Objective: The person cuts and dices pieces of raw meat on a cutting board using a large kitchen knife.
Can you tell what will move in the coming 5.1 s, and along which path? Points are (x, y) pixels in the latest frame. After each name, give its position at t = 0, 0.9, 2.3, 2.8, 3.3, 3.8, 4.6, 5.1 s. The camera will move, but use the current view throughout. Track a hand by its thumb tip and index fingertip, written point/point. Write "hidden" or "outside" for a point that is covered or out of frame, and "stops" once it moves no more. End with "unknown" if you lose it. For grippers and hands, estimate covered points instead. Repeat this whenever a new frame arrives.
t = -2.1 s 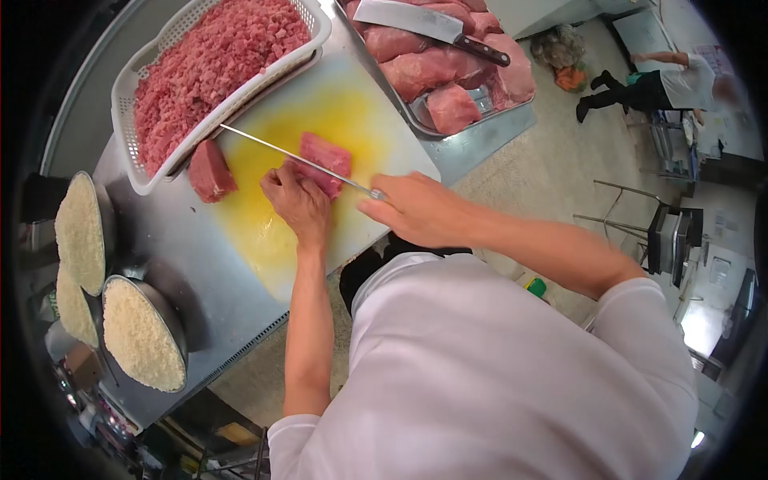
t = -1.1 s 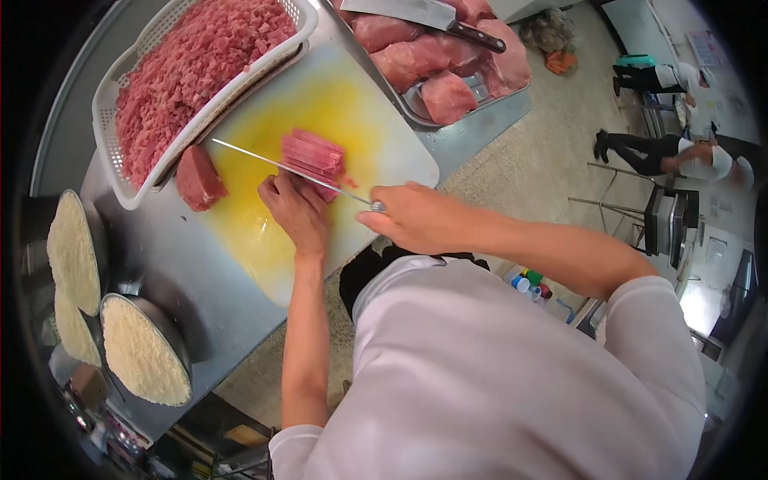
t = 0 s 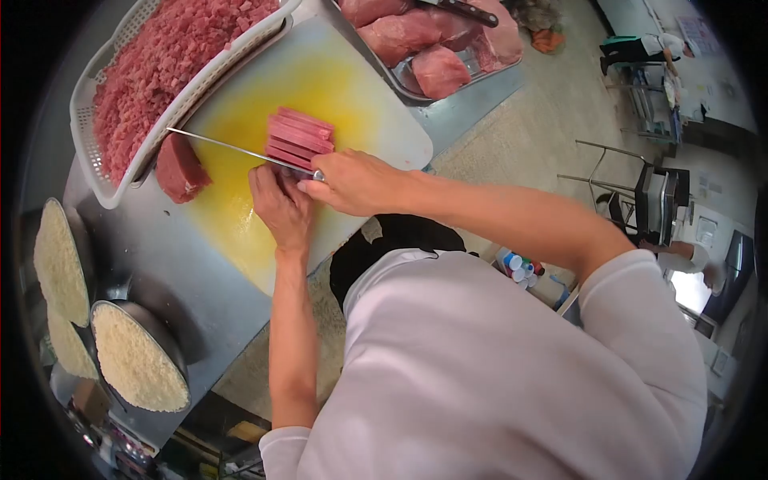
cleaver with light wooden handle: (264, 157) (272, 155) (398, 134) (346, 127) (347, 135) (307, 130) (328, 139) (290, 138)
piece of raw meat: (299, 142) (300, 142) (331, 143) (333, 139) (337, 137) (336, 132) stops
left hand: (283, 171)/(281, 167) (285, 170)/(280, 171) (323, 139)/(296, 129) (314, 140)/(303, 122) (317, 137)/(305, 125) (305, 143)/(299, 133) (308, 144)/(302, 134) (298, 154)/(292, 146)
right hand: (305, 187)/(323, 179) (316, 195)/(327, 185) (461, 168)/(450, 163) (404, 166)/(409, 166) (388, 182)/(396, 185) (360, 164)/(370, 152) (379, 187)/(387, 187) (345, 167)/(355, 162)

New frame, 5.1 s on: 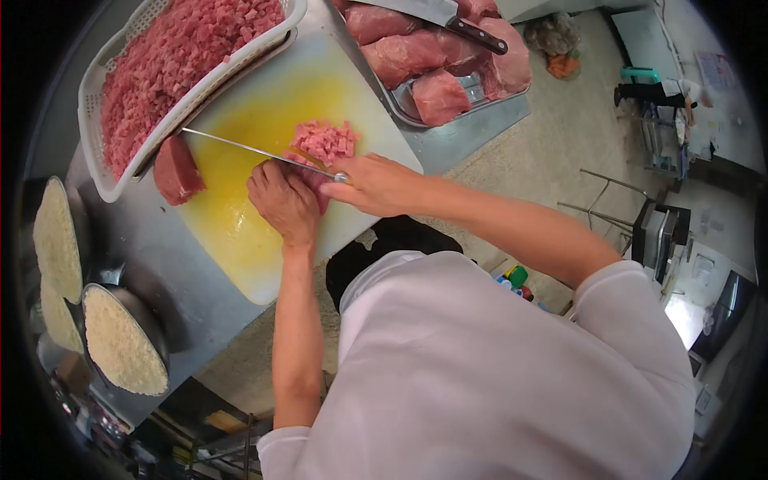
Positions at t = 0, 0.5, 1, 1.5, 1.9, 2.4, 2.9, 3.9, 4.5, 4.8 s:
cleaver with light wooden handle: (280, 158) (283, 159) (297, 167) (295, 180) (280, 179) (288, 196) (285, 206) (270, 204) (324, 231) (437, 254)
piece of raw meat: (322, 151) (320, 152) (319, 160) (316, 166) (312, 166) (313, 169) (309, 172) (308, 171) (328, 170) (322, 164)
left hand: (288, 172)/(283, 164) (288, 174)/(277, 150) (287, 176)/(280, 165) (272, 182)/(271, 175) (277, 185)/(273, 176) (272, 190)/(270, 180) (268, 194)/(269, 184) (264, 202)/(264, 192) (318, 167)/(300, 125) (294, 155)/(278, 123)
right hand: (329, 193)/(341, 187) (331, 196)/(338, 190) (340, 202)/(351, 196) (345, 227)/(363, 223) (322, 220)/(343, 216) (333, 244)/(351, 243) (320, 265)/(343, 259) (302, 251)/(324, 246) (371, 277)/(372, 263) (435, 289)/(442, 272)

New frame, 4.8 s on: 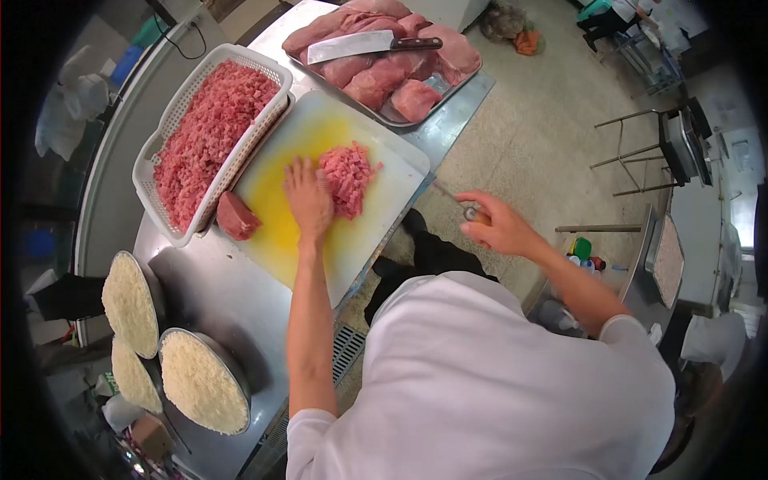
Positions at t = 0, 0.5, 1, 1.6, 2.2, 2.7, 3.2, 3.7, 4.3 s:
cleaver with light wooden handle: (451, 198) (388, 157) (363, 170) (228, 149) (399, 149) (355, 197) (273, 200) (363, 174) (345, 163)
piece of raw meat: (346, 178) (346, 171) (311, 139) hidden hidden hidden hidden hidden hidden
piece of raw meat: (236, 217) (236, 217) (236, 217) (236, 217) (236, 217) (236, 217) (236, 217) (236, 212) (312, 204)
left hand: (322, 175)/(303, 159) (375, 170)/(350, 144) (332, 134)/(306, 122) (165, 158)/(154, 164) (263, 165)/(266, 159) (339, 192)/(307, 182) (179, 146)/(177, 144) (238, 203)/(222, 221) (306, 204)/(294, 217)
right hand: (462, 228)/(464, 214) (415, 191)/(415, 198) (386, 190)/(392, 203) (255, 153)/(260, 168) (443, 185)/(439, 187) (396, 225)/(394, 225) (322, 236)/(316, 234) (413, 203)/(404, 196) (393, 171)/(397, 172)

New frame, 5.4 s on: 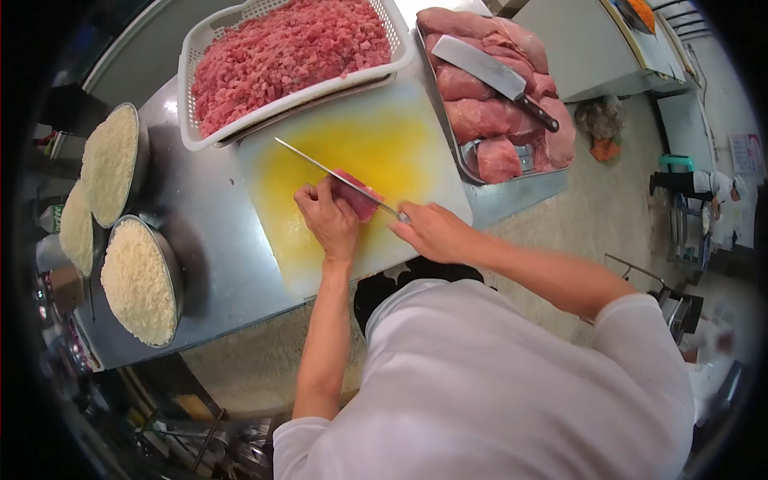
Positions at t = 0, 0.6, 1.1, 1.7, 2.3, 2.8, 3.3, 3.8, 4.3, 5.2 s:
cleaver with light wooden handle: (353, 186) (329, 179) (353, 204) (331, 188) (337, 201) (361, 223) (324, 192) (436, 170) (415, 182) (368, 163)
piece of raw meat: (354, 194) (359, 181) (358, 186) (356, 189) (356, 187) (354, 189) (355, 186) (362, 172) (373, 175) (379, 179)
left hand: (333, 200)/(331, 180) (335, 200)/(330, 183) (334, 200)/(328, 183) (331, 211)/(329, 196) (334, 207)/(331, 198) (334, 215)/(335, 210) (334, 208)/(334, 207) (386, 164)/(318, 171) (376, 193)/(357, 145) (367, 178)/(359, 167)
right hand: (393, 228)/(401, 216) (370, 222)/(384, 211) (399, 248)/(411, 238) (369, 229)/(384, 222) (377, 240)/(395, 234) (409, 270)/(425, 263) (358, 227)/(371, 218) (452, 218)/(459, 209) (446, 219)/(447, 217) (405, 203)/(412, 202)

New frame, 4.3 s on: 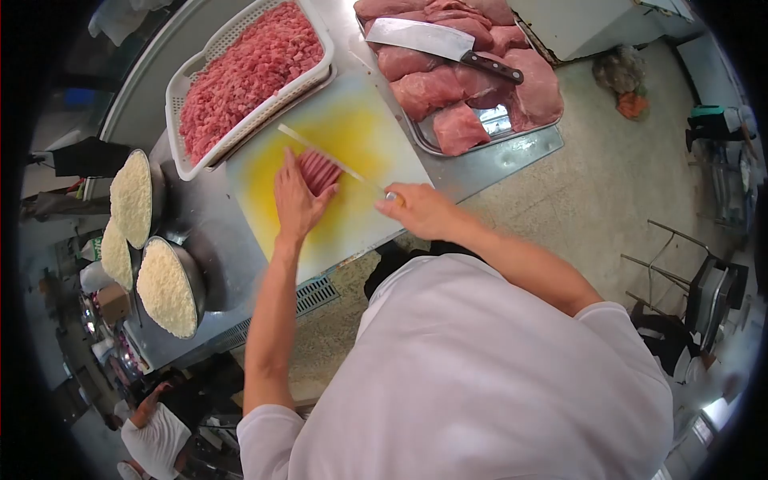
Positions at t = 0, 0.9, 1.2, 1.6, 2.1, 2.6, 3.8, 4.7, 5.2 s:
cleaver with light wooden handle: (348, 170) (308, 162) (324, 172) (314, 176) (316, 179) (316, 183) (297, 178) (290, 192) (287, 197)
left hand: (332, 186)/(301, 148) (320, 175)/(311, 166) (320, 175)/(311, 165) (309, 180)/(303, 173) (308, 181)/(303, 173) (303, 183)/(299, 178) (297, 189)/(295, 187) (295, 192)/(293, 191) (296, 200)/(292, 195)
right hand: (381, 201)/(394, 198) (341, 192)/(358, 190) (354, 211)/(376, 217) (349, 203)/(371, 204) (348, 212)/(370, 216) (350, 210)/(375, 211) (326, 203)/(346, 201) (315, 218)/(332, 214) (314, 226)/(335, 223)

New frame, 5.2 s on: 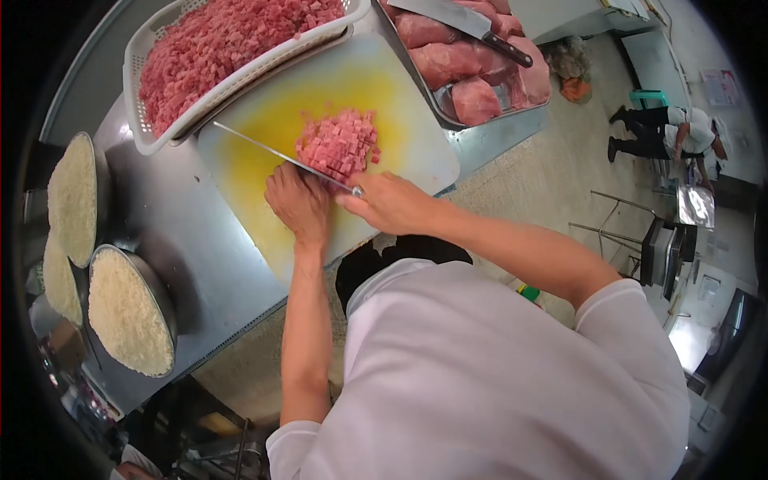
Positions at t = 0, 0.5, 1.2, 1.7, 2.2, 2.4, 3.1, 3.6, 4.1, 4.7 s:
cleaver with light wooden handle: (302, 166) (315, 179) (296, 169) (393, 182) (384, 152) (425, 131) (378, 175) (424, 116) (448, 120) (428, 131)
piece of raw meat: (337, 145) (335, 150) (336, 148) (352, 129) (346, 146) (349, 142) (341, 113) hidden hidden hidden
left hand: (305, 171)/(300, 165) (304, 181)/(300, 175) (302, 188)/(300, 180) (331, 131)/(303, 102) (385, 177)/(356, 128) (376, 175)/(359, 126) (367, 127)/(336, 91) outside outside (348, 122)/(325, 80)
right hand: (344, 198)/(362, 195) (356, 219)/(375, 215) (342, 211)/(355, 201) (445, 222)/(442, 204) (415, 212)/(419, 190) (448, 186)/(439, 175) (394, 219)/(382, 229) (465, 177)/(450, 181) (479, 175)/(475, 179) (447, 186)/(438, 184)

